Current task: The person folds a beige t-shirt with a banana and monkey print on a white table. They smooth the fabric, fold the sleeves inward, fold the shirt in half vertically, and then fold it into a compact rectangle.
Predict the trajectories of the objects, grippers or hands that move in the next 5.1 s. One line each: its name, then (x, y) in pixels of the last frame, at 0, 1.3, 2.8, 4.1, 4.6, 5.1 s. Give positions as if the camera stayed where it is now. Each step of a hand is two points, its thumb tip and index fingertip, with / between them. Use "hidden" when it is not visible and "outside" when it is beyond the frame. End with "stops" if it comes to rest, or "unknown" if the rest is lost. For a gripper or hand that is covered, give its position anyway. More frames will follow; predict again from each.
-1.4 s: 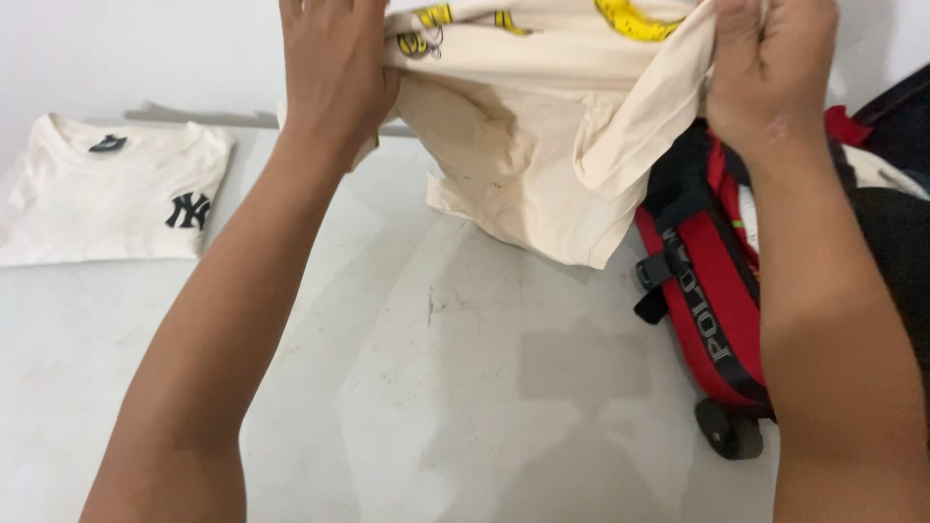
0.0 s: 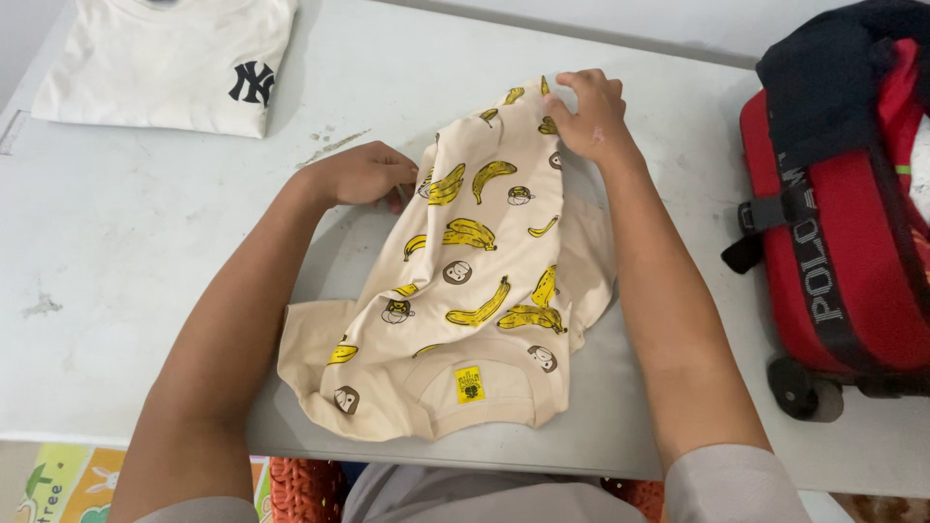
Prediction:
beige banana print t-shirt: (465, 276) (465, 236) (470, 203) (483, 223) (473, 215) (478, 250)
left hand: (417, 175)/(423, 193) (367, 126)/(368, 124) (449, 213)/(426, 135) (449, 228)/(444, 144) (431, 192)/(366, 154) (425, 259)/(440, 155)
right hand: (549, 102)/(559, 82) (640, 70)/(631, 72) (558, 285)/(581, 213) (813, 139)/(807, 153) (554, 261)/(562, 245) (458, 433)/(419, 383)

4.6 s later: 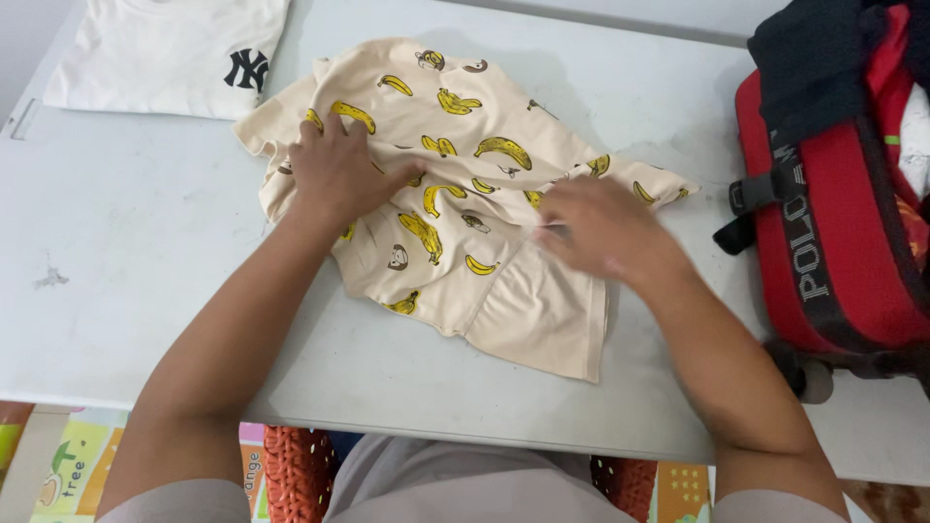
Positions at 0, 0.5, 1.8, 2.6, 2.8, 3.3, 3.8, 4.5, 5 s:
beige banana print t-shirt: (462, 196) (466, 229) (473, 229) (463, 231) (464, 222) (461, 246) (464, 278) (450, 277) (440, 260)
left hand: (421, 174)/(358, 137) (416, 240)/(430, 137) (405, 265)/(444, 161) (424, 256)/(382, 177) (407, 367)/(362, 228) (296, 409)/(330, 249) (347, 391)/(349, 287) (352, 36)/(319, 49) outside
right hand: (544, 240)/(552, 224) (443, 408)/(405, 359) (580, 96)/(601, 76) (504, 205)/(508, 146) (537, 190)/(559, 116) (545, 228)/(568, 170) (589, 239)/(603, 198) (421, 67)/(451, 100) (430, 33)/(428, 14)

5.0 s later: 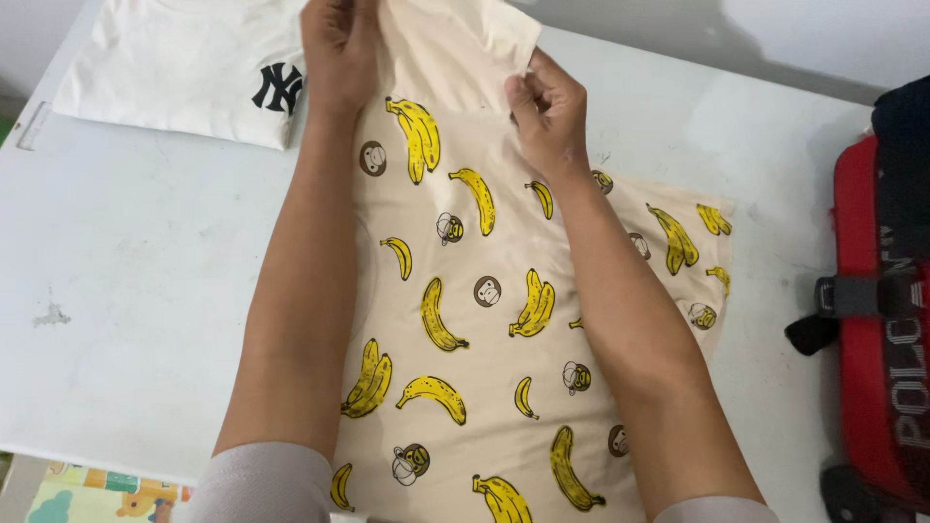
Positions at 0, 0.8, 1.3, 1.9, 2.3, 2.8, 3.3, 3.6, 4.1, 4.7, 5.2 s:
beige banana print t-shirt: (491, 327) (499, 333) (500, 336) (508, 325) (515, 318) (513, 314) (520, 321) (515, 328) (515, 320) (511, 336) (515, 343)
left hand: outside (447, 121)/(443, 98) (464, 168)/(448, 102) (503, 188)/(485, 116) (505, 182)/(486, 112) (497, 177)/(472, 108) (472, 163)/(445, 99) (491, 200)/(480, 153) (478, 216)/(436, 152) (454, 203)/(405, 134) (471, 193)/(413, 128)
right hand: (508, 79)/(507, 56) (458, 166)/(460, 137) (494, 225)/(508, 160) (613, 251)/(642, 195) (621, 240)/(641, 179) (584, 214)/(641, 164) (641, 229)/(677, 181) (552, 233)/(579, 177) (606, 219)/(630, 169) (655, 255)/(689, 212) (654, 277)/(704, 234)

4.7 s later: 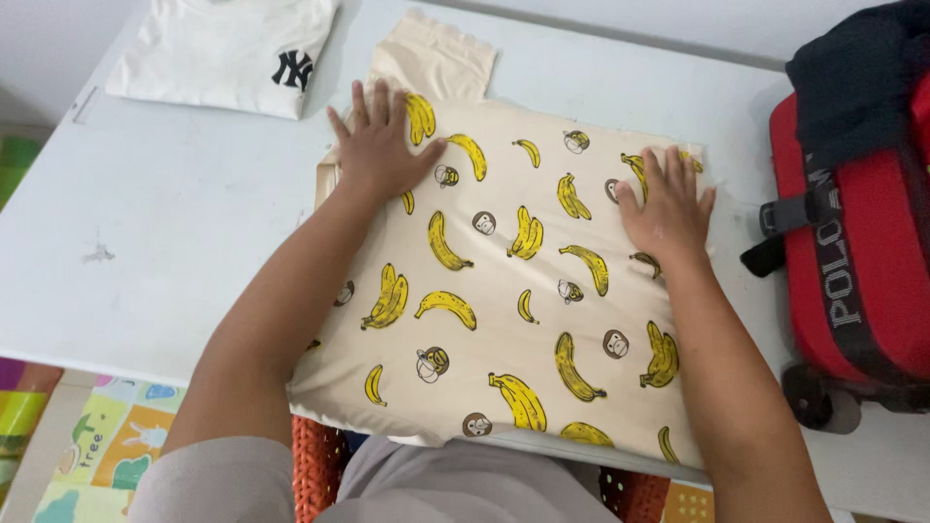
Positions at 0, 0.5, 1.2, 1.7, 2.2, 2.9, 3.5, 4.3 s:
left hand: (442, 147)/(397, 89) (457, 140)/(404, 86) (438, 148)/(374, 102) (475, 184)/(460, 126) (424, 164)/(376, 100) (424, 164)/(384, 105) stops
right hand: (620, 187)/(649, 150) (620, 205)/(663, 168) (616, 191)/(660, 147) (564, 199)/(585, 148) (491, 144)/(494, 88) (401, 88)/(391, 32) (454, 58)/(446, 34) (511, 72)/(513, 16)

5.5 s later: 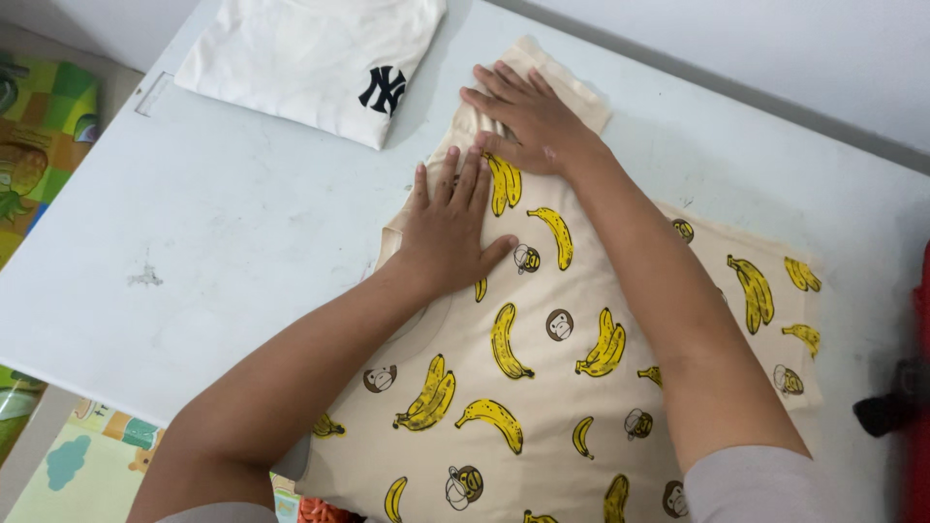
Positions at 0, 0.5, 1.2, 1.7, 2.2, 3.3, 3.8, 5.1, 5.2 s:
beige banana print t-shirt: (562, 378) (558, 375) (561, 378) (560, 379) (561, 381) (551, 376) (549, 366) (557, 362) (552, 358)
left hand: (514, 241)/(481, 164) (509, 242)/(474, 164) (513, 243)/(471, 162) (514, 243)/(474, 165) (509, 240)/(462, 164) (552, 138)/(544, 96) (557, 117)/(550, 67) (569, 245)/(563, 171) (559, 240)/(555, 167)
right hand: (478, 141)/(465, 92) (480, 135)/(466, 102) (471, 137)/(464, 86) (523, 143)/(530, 79) (516, 187)/(513, 123) (557, 190)/(565, 139) (553, 197)/(558, 139) (579, 262)/(615, 197) (584, 280)/(624, 215)

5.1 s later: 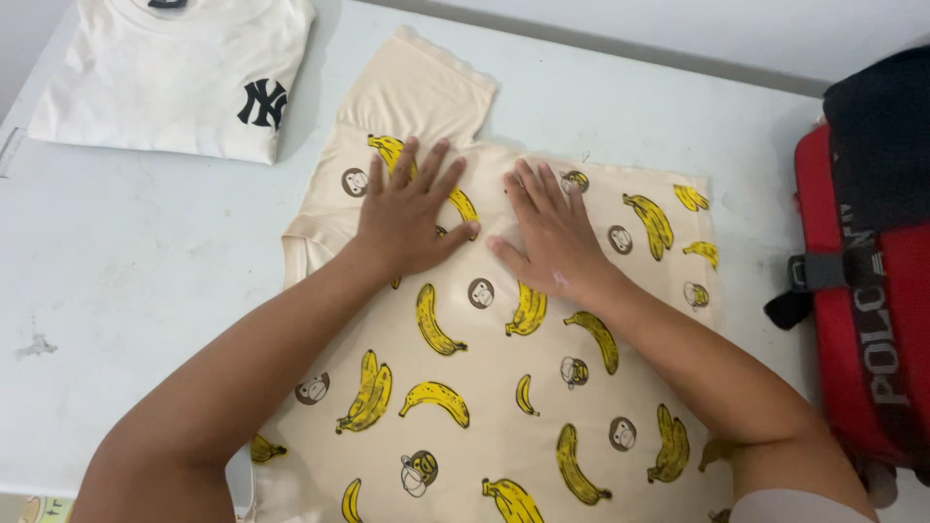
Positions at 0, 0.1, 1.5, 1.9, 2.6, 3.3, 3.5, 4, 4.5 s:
beige banana print t-shirt: (496, 344) (490, 342) (487, 343) (486, 340) (490, 333) (487, 340) (486, 339) (479, 325) (486, 342)
left hand: (480, 229)/(460, 158) (470, 226)/(451, 156) (410, 219)/(372, 156) (413, 209)/(368, 149) (430, 220)/(395, 159) (431, 225)/(398, 163) (432, 225)/(398, 166) (650, 211)/(664, 165) (701, 185)/(697, 179)
right hand: (495, 243)/(514, 174) (504, 260)/(527, 189) (561, 234)/(590, 176) (565, 232)/(600, 175) (671, 200)/(682, 170) (686, 193)/(706, 202) (690, 190)/(702, 191) (738, 178)/(716, 187) (750, 182)/(724, 185)

